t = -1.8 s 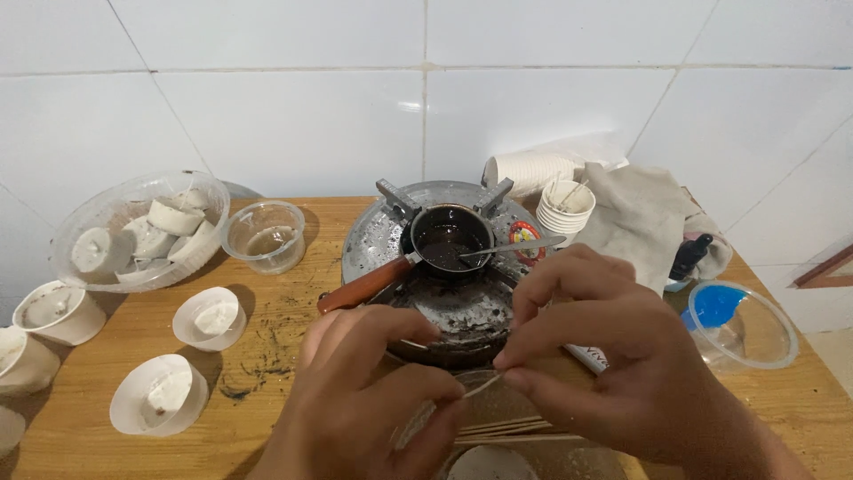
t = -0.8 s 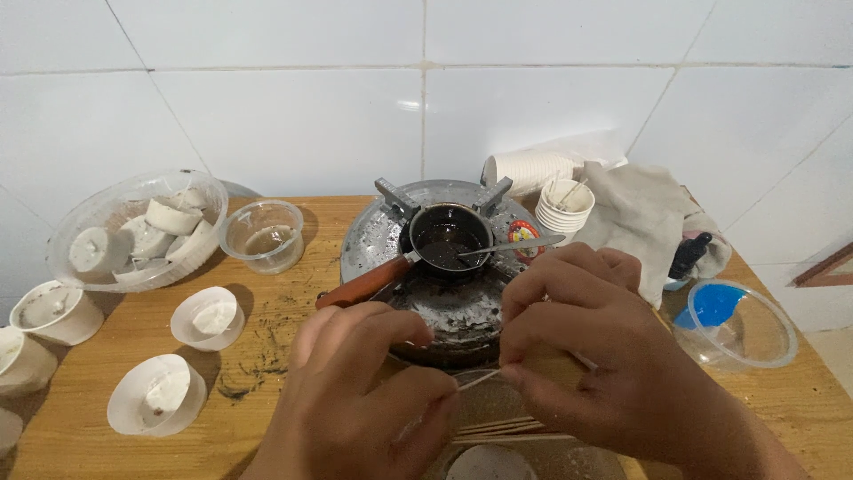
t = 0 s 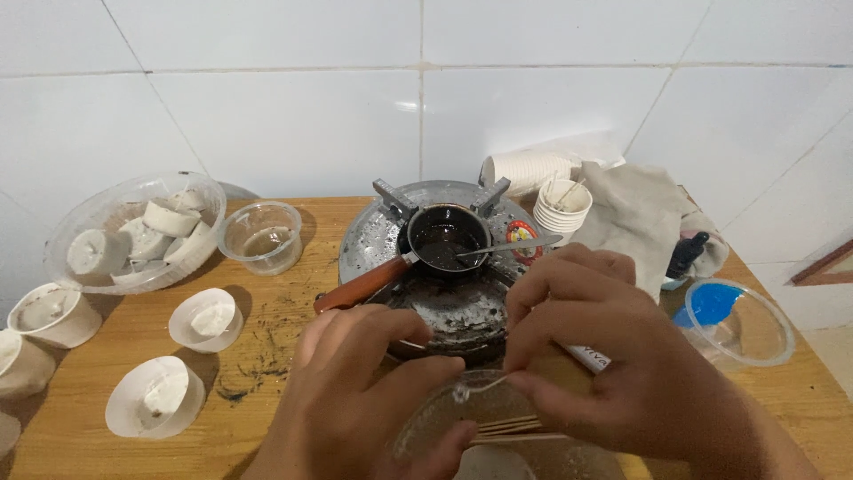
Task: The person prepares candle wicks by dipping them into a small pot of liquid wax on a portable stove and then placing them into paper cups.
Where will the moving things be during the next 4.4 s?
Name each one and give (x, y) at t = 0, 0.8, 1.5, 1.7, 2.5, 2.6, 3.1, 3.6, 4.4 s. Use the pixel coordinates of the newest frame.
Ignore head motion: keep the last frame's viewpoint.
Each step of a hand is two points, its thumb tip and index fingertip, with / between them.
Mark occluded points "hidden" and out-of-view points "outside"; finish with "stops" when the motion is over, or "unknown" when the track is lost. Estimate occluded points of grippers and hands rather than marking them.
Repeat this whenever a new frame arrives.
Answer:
short white candle wick: (485, 387) (579, 176) (577, 194) (587, 209) (593, 190) (594, 188) hidden hidden (599, 213)
left hand: (472, 425)/(459, 367) (457, 411)/(446, 360) (453, 409)/(438, 362) (454, 408)/(440, 363) (454, 410)/(442, 361) (455, 408)/(442, 359) (456, 407)/(441, 360) (538, 331)/(523, 304) (592, 193)/(589, 185)
right hand: (508, 379)/(521, 378) (598, 167)/(603, 176) (598, 199)/(601, 212) (599, 203)/(603, 211) (623, 175)/(625, 194) (613, 183)/(610, 184) (593, 256)/(640, 241) (626, 245)/(632, 250) (615, 211)/(613, 212)

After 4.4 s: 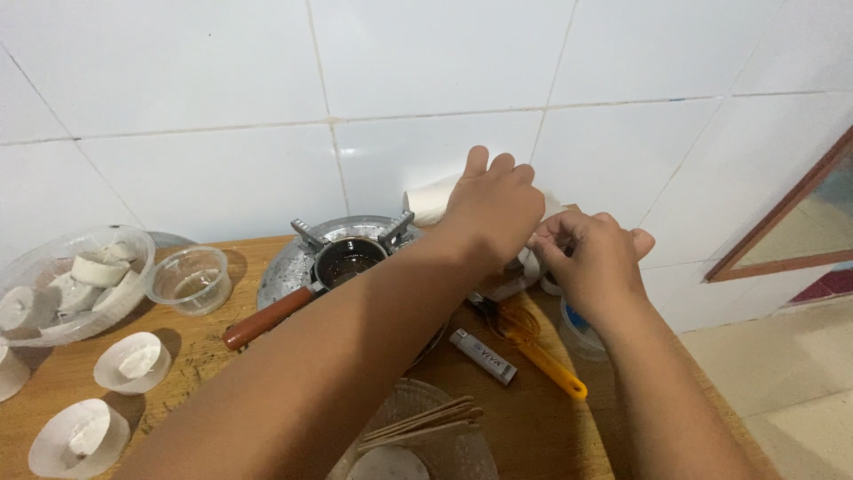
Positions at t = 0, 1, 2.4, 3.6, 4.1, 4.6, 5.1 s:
left hand: (521, 227)/(518, 220) (515, 224)/(517, 224) (517, 226)/(522, 220) (516, 219)/(517, 217) (506, 217)/(511, 217) (488, 208)/(496, 208) (513, 229)/(514, 220)
right hand: (541, 242)/(540, 243) (538, 244)/(539, 249) (530, 249)/(538, 252) (527, 252)/(531, 253) (530, 247)/(542, 261) (527, 247)/(541, 262) (534, 241)/(533, 241)

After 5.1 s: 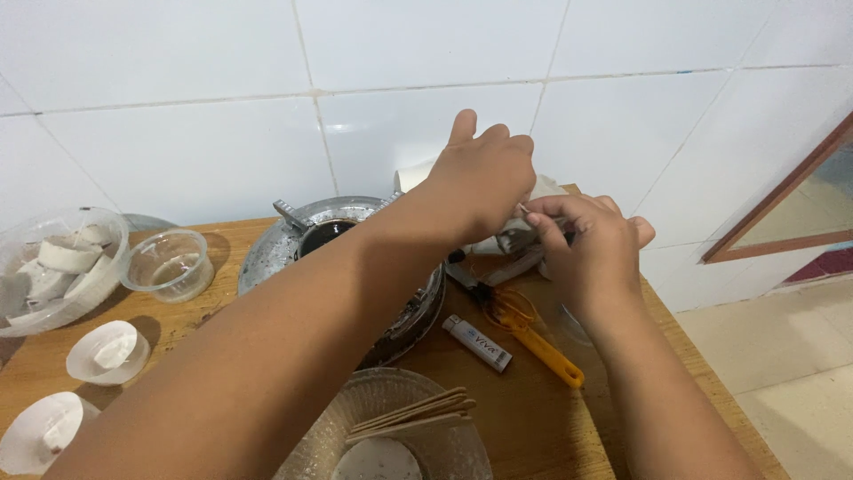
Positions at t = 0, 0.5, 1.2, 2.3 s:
short white candle wick: (524, 209) (517, 213) (520, 213) (455, 238)
left hand: (508, 203)/(509, 194) (495, 201)/(496, 185) (506, 215)/(508, 199) (263, 326)/(247, 282)
right hand: (530, 216)/(528, 216) (529, 221)/(541, 226) (526, 220)/(532, 227) (462, 221)/(468, 228)

